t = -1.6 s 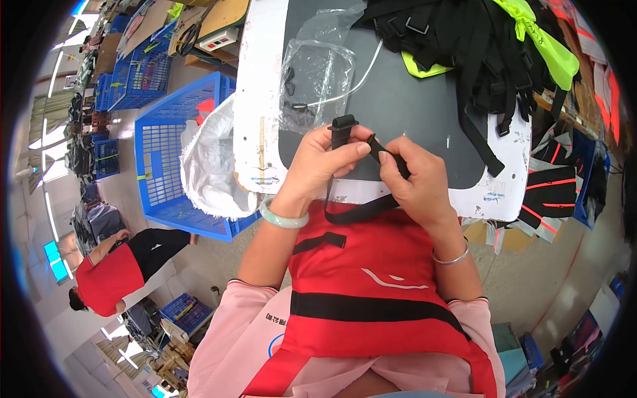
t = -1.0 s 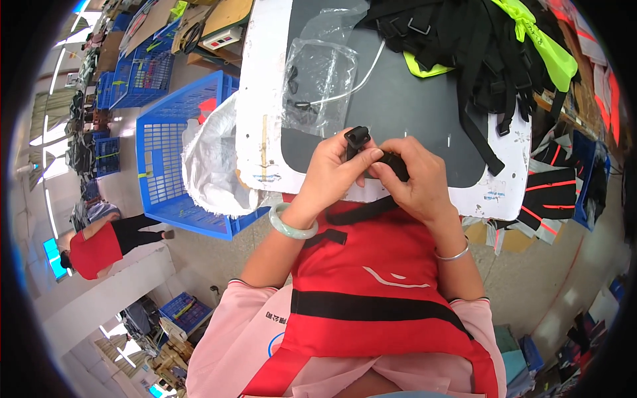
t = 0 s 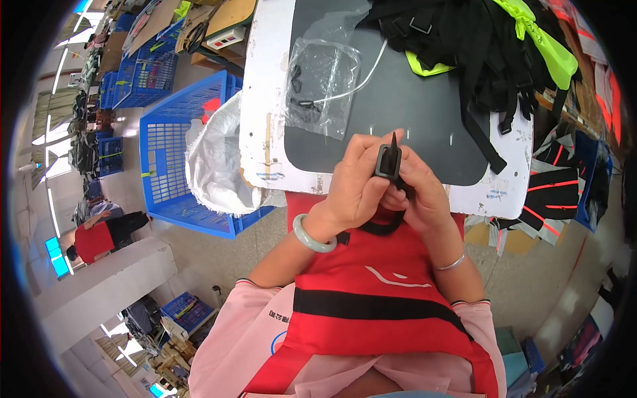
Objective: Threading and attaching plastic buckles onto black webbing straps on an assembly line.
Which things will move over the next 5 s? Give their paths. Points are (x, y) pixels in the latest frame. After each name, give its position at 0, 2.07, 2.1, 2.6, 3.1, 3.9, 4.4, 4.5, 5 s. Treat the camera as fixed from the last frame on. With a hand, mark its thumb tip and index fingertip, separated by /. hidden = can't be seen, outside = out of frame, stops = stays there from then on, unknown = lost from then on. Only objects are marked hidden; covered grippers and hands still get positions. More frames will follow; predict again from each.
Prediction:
black webbing strap with buckle: (378, 228) (279, 163) (267, 178) (234, 159) hidden hidden hidden hidden hidden
black webbing strap with buckle: (468, 117) (468, 117) (468, 117) (468, 146) (425, 128) (384, 145) (326, 192) (325, 195) (328, 189)
left hand: (387, 174)/(398, 139) (165, 171)/(177, 164) (138, 178)/(147, 173) (206, 143)/(204, 146) (419, 166)/(420, 151) (263, 170)/(263, 167) (279, 88)/(276, 85) (293, 80)/(288, 73) (293, 72)/(289, 66)
right hand: (402, 165)/(387, 163) (417, 175)/(417, 156) (425, 173)/(424, 153) (470, 149)/(477, 142) (431, 140)/(430, 127) (577, 139)/(573, 127) (395, 151)/(386, 141) (376, 156)/(369, 145) (371, 154)/(367, 145)

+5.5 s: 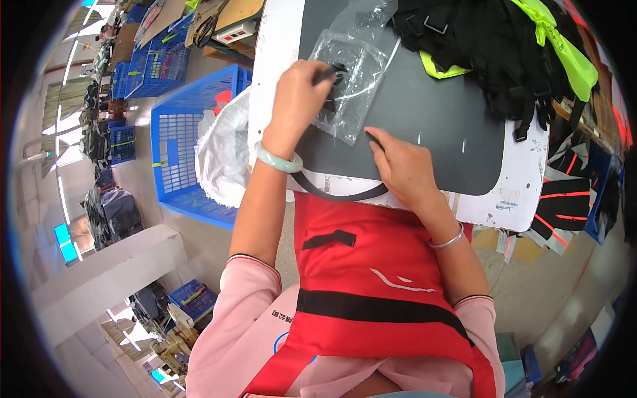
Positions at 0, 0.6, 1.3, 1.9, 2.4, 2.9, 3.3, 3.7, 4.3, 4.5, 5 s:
black webbing strap with buckle: (333, 197) (342, 196) (365, 228) (369, 232) (371, 234) (370, 232) (371, 231) stops
small black plastic clip: hidden hidden hidden hidden (377, 132) (382, 142) (387, 150) (384, 140) (385, 142) (384, 144) (383, 155)
left hand: (330, 77)/(324, 69) (331, 74)/(327, 69) (371, 143)/(370, 127) (376, 136)/(375, 124) (366, 127)/(365, 118) (375, 137)/(371, 127) (379, 148)/(380, 143) (382, 147)/(378, 141) (378, 148)/(377, 136) (378, 153)/(378, 137) (382, 167)/(381, 149)
right hand: (377, 149)/(373, 134) (395, 134)/(388, 140) (388, 151)/(401, 151) (392, 149)/(401, 154) (393, 143)/(402, 145) (398, 144)/(405, 147) (400, 150)/(406, 154) (397, 147)/(406, 149) (395, 152)/(398, 153) (396, 155)/(399, 153) (396, 165)/(399, 166)

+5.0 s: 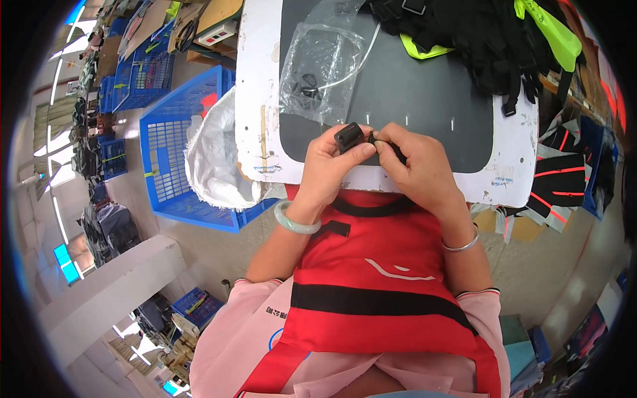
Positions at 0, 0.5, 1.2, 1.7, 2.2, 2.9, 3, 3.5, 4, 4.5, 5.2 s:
black webbing strap with buckle: (366, 211) (368, 211) (368, 215) (375, 213) (382, 219) (398, 154) (397, 158) (396, 165) (391, 179) (387, 171) (264, 139)
left hand: (371, 150)/(369, 133) (367, 147)/(369, 133) (377, 139)/(378, 143) (331, 112)/(383, 121) (405, 168)/(386, 134) (376, 176)/(374, 155) (379, 174)/(376, 152) (387, 180)/(385, 162) (375, 190)/(386, 165) (386, 169)/(373, 161) (240, 147)/(244, 160)
right hand: (385, 147)/(388, 148) (385, 145)/(389, 144) (387, 144)/(391, 133) (376, 140)/(377, 147) (395, 149)/(383, 147) (489, 108)/(478, 110) (428, 123)/(426, 133) (402, 147)/(412, 163) (401, 171)/(410, 176) (394, 139)/(390, 149) (369, 160)/(370, 134)

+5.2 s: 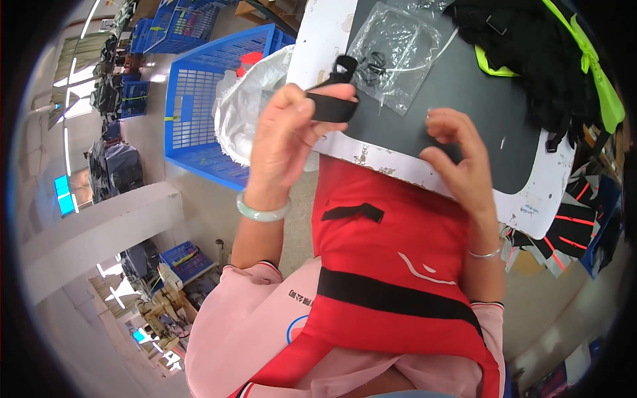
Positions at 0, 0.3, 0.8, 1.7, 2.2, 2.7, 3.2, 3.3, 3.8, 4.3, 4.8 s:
black webbing strap with buckle: (333, 99) (370, 142) (315, 130) hidden hidden hidden hidden hidden hidden hidden hidden
black webbing strap with buckle: hidden hidden hidden hidden (502, 82) (470, 100) (412, 121) (406, 153) (398, 142) (426, 175) (423, 213)
left hand: (305, 100)/(306, 115) (297, 110)/(303, 122) (143, 117)/(152, 102) (265, 92)/(263, 93) (464, 87)/(462, 69) (451, 120)/(454, 114) (254, 76)/(264, 71) (317, 62)/(319, 60) (374, 65)/(373, 51) (442, 124)/(442, 119) (426, 125)/(442, 135)
right hand: (425, 151)/(433, 127) (402, 157)/(398, 132) (392, 174)/(386, 159) (522, 78)/(524, 63) (501, 58)/(509, 73) (502, 73)/(477, 71) (565, 150)/(556, 141) (542, 150)/(527, 146) (473, 140)/(460, 154) (451, 127)/(455, 120) (434, 158)/(450, 145)

